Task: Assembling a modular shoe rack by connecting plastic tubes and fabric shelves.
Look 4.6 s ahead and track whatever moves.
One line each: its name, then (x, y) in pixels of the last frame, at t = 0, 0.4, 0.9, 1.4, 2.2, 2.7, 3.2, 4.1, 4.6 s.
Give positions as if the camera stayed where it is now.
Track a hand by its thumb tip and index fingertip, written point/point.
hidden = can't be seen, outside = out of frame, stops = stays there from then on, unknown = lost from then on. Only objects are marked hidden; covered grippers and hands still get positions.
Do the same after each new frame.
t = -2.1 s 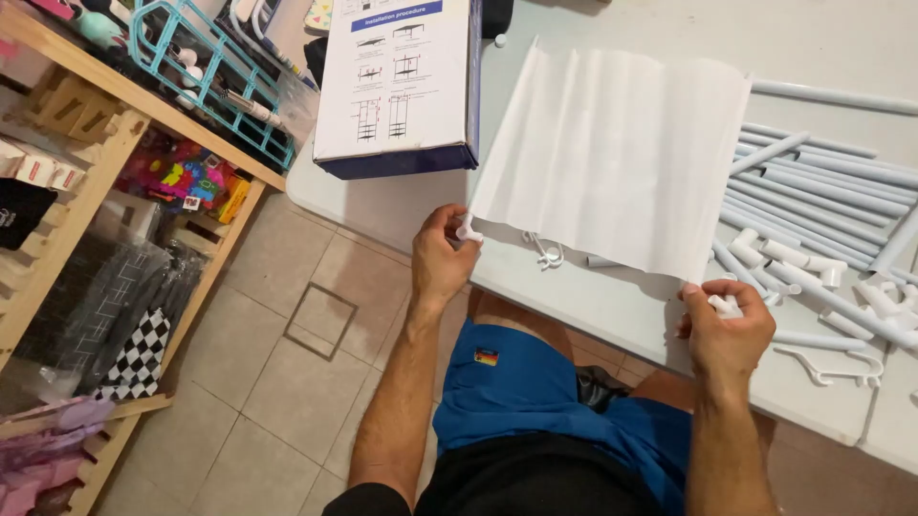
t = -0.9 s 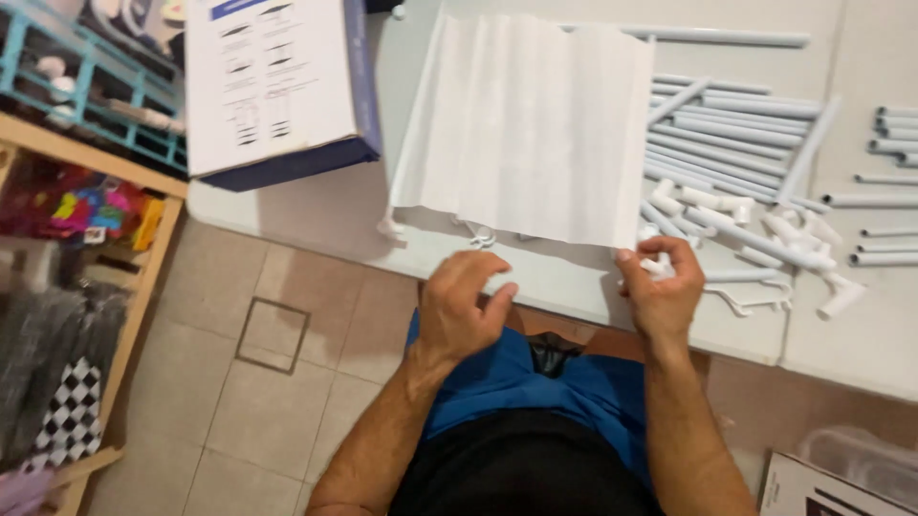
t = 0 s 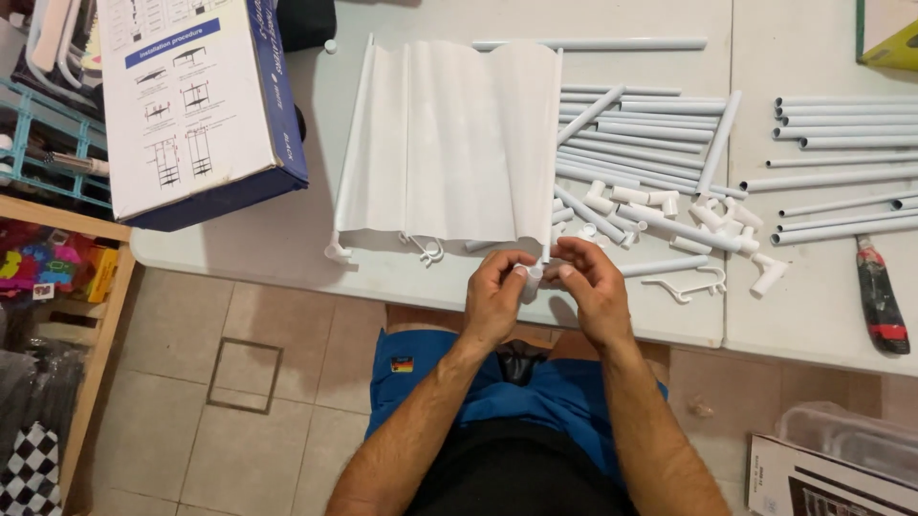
white fabric shelf with side tubes: (450, 140) (448, 145) (451, 144) (472, 131) (487, 127) (507, 126) (501, 137) (498, 118) (500, 128)
white plastic corner connector: (531, 275) (523, 282) (517, 278) (523, 275) (460, 282) (457, 295) (409, 293) (413, 266) (473, 267)
left hand: (522, 269)/(533, 262) (506, 278)/(518, 276) (506, 276)/(504, 277) (520, 272)/(510, 274) (497, 262)/(484, 266) (482, 285)/(477, 296) (376, 264)/(426, 255) (393, 249)/(429, 242) (402, 244)/(434, 250)
right hand: (564, 268)/(560, 241) (543, 236)/(555, 208) (540, 232)/(563, 195) (546, 226)/(580, 186) (517, 244)/(523, 230) (529, 239)/(540, 214) (454, 272)/(455, 261) (453, 263)/(470, 255) (453, 266)/(472, 266)

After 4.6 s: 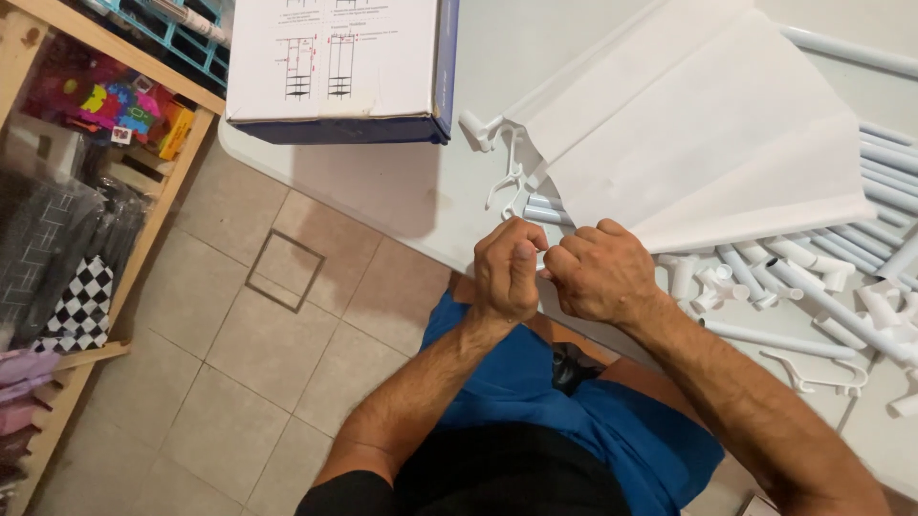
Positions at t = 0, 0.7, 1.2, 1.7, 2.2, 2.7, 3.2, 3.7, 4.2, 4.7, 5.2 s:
white fabric shelf with side tubes: (691, 136) (712, 106) (725, 104) (712, 109) (718, 106) (700, 101) (661, 115) (648, 119) (623, 146) (615, 159) (611, 149)
white plastic corner connector: (588, 291) (671, 316) (698, 356) (698, 356) (698, 356) (698, 356) (698, 356) (698, 356) (698, 356) hidden hidden
thin white rod: hidden hidden hidden hidden hidden (856, 208) outside (908, 234) (601, 309) (572, 301) (574, 289)
left hand: (519, 240)/(544, 250) (636, 362)/(663, 299) (582, 315)/(598, 292) (544, 113)/(534, 91) (540, 107)/(531, 78) (516, 134)/(517, 107) (519, 154)/(516, 119) (468, 173)/(475, 141) (458, 211)/(466, 179) (451, 216)/(467, 183) (454, 200)/(462, 170)
right hand: (547, 264)/(568, 270) (690, 278)/(688, 262) outside (854, 260)/(847, 253) (839, 257)/(836, 247) outside/(893, 228) outside outside (702, 384)/(696, 361) (679, 353)/(677, 351) (678, 342)/(686, 343)

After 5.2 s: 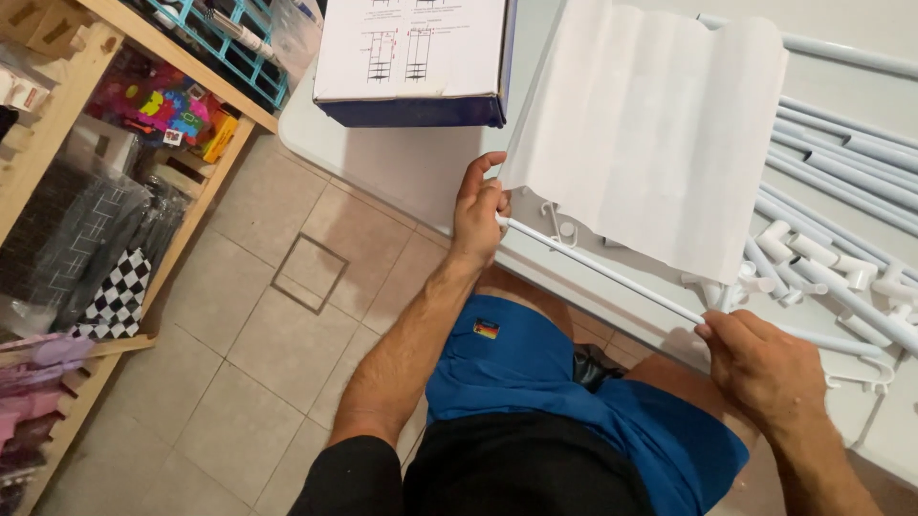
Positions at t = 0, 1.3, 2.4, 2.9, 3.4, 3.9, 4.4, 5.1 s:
white fabric shelf with side tubes: (648, 136) (674, 126) (642, 113) (646, 107) (649, 107) (650, 113) (661, 122) (670, 126)
white plastic corner connector: hidden hidden (736, 340) (752, 330) (763, 327) (787, 325) (791, 321) (776, 344)
thin white rod: (605, 272) (606, 267) (574, 245) (589, 244) (586, 243) (582, 247) (588, 251) (592, 262)
left hand: (496, 186)/(505, 159) (520, 188)/(519, 151) (633, 284)/(619, 273) (639, 277)/(625, 271) (640, 274)/(625, 272) (638, 271)/(636, 279) (640, 269)/(647, 281) (649, 286)/(640, 293)
right hand: (705, 328)/(713, 330) (697, 313)/(693, 309) (686, 337)/(721, 318) (726, 336)/(752, 298) (740, 320)/(731, 299) (739, 318)/(743, 304) (749, 314)/(757, 305) (791, 320)/(790, 279)

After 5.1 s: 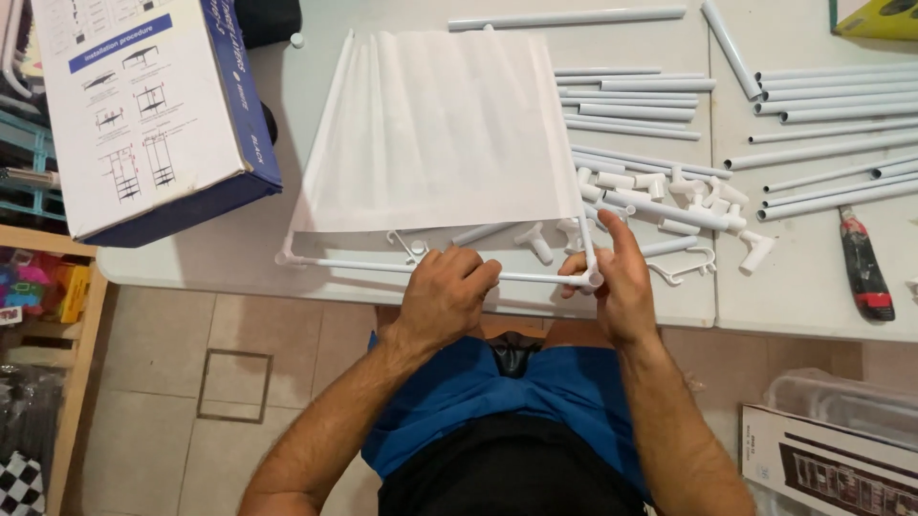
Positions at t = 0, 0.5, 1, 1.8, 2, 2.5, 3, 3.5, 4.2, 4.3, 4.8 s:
white fabric shelf with side tubes: (442, 132) (470, 127) (518, 130) (518, 99) (545, 101) (628, 128) (650, 183) (628, 210) (638, 209) (632, 191) (469, 275)
white plastic corner connector: (590, 280) (629, 313) (657, 345) (679, 339) (683, 338) (746, 341) (727, 321) (714, 309) (714, 318) (719, 324) (423, 447)
thin white rod: (438, 271) (485, 309) (488, 287) (468, 280) (486, 278) (560, 304) (574, 297) (575, 286) (576, 293) (574, 300) (322, 360)
left hand: (492, 271)/(490, 280) (342, 237)/(304, 206) (536, 335)/(528, 298) (616, 320)/(589, 323) (620, 322)/(597, 318) (373, 202)/(380, 217) (425, 265)/(432, 258) (429, 260)/(435, 263) (420, 272)/(425, 272) (406, 272)/(420, 271) (255, 194)/(244, 208)
right hand: (604, 251)/(600, 215) (631, 281)/(627, 239) (668, 309)/(662, 295) (700, 291)/(691, 290) (699, 294)/(695, 295) (768, 339)/(779, 295) (768, 306)/(767, 282) (736, 287)/(744, 293) (740, 296)/(743, 290) (751, 302)/(761, 287) (538, 430)/(532, 407)

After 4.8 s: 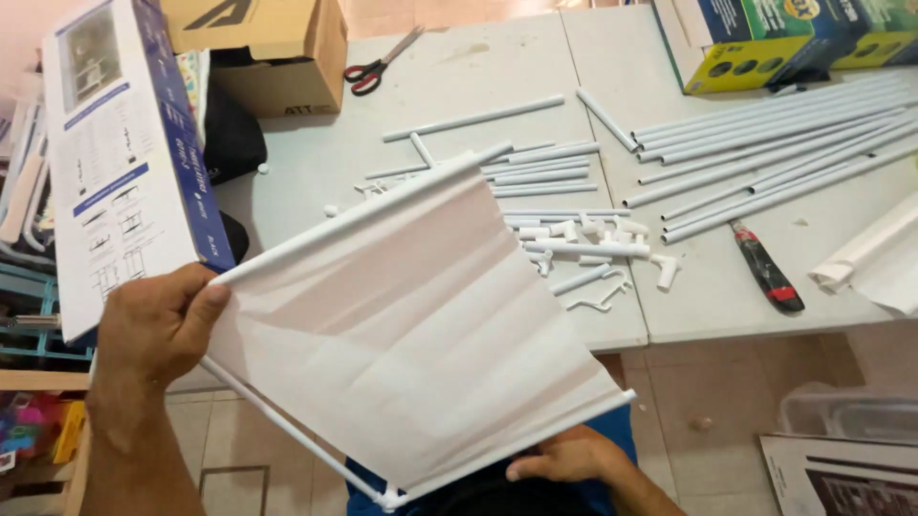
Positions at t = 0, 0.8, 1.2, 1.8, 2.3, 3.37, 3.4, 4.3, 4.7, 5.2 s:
white fabric shelf with side tubes: (416, 330) (443, 388) (450, 378) (463, 370) (458, 372) (443, 374) (443, 374) (443, 361) (439, 363) (465, 361)
white plastic corner connector: (390, 500) (366, 501) (354, 502) (352, 473) (354, 472) (349, 482) (349, 482) (336, 457) (333, 465) (348, 483)
thin white rod: (287, 426) (318, 423) (329, 363) (337, 316) (329, 325) (300, 346) (301, 346) (299, 333) (296, 339) (320, 387)
white plastic corner connector: hidden hidden (591, 229) (613, 254) (616, 274) (597, 268) (597, 268) (557, 250) (567, 250) (599, 234)
left hand: (219, 285)/(213, 299) (385, 273)/(366, 275) (451, 259)/(430, 257) (486, 259)/(468, 255) (536, 260)/(517, 260) (530, 264)/(508, 272) (530, 265)/(508, 272) (535, 253)/(515, 254) (481, 253)/(461, 254) (372, 254)/(345, 256)
right hand: (512, 475)/(506, 454) (598, 350)/(594, 339) (589, 231)/(592, 217) (620, 271)/(615, 225) (626, 277)/(608, 264) (600, 260)/(594, 264) (599, 260)/(593, 265) (572, 255)/(563, 229) (569, 244)/(555, 238) (619, 229)/(607, 210)

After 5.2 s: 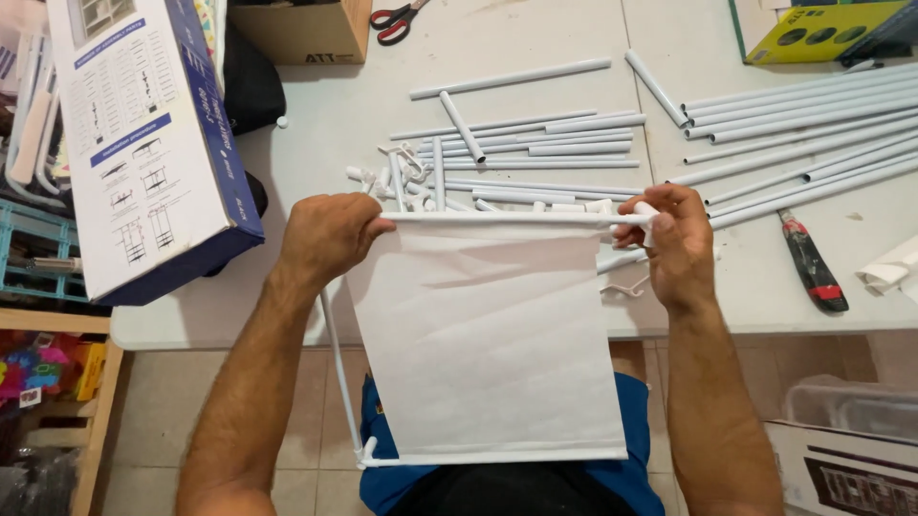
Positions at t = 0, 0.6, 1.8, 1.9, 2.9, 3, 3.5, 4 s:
white fabric shelf with side tubes: (488, 341) (490, 348) (431, 232) (432, 231) (425, 235) (424, 234) (410, 216) (387, 194)
white plastic corner connector: (366, 456) (375, 454) (332, 373) (332, 370) (336, 372) (333, 372) (307, 349) (292, 335)
thin white rod: (339, 358) (342, 358) (316, 268) (315, 272) (319, 260) (319, 257) (301, 237) (288, 225)
white plastic corner connector: (641, 216) (657, 235) (536, 109) (529, 103) (532, 122) (533, 121) (512, 90) (480, 46)
white plastic multi-way connector: hidden hidden (677, 210) (677, 210) (717, 188) (725, 192) (669, 215) (694, 202)
left hand: (396, 223)/(366, 223) (397, 229)/(370, 228) (355, 115)/(344, 123) (353, 113)/(342, 122) (531, 328)/(535, 310) (527, 328)/(531, 310) (491, 309)/(500, 303) (455, 304)/(460, 301)
right hand: (666, 214)/(652, 191) (609, 239)/(608, 233) (658, 330)/(655, 319) (661, 328)/(659, 317) (716, 211)/(729, 174) (719, 215)/(737, 174) (647, 218)/(655, 201) (586, 246)/(574, 238)

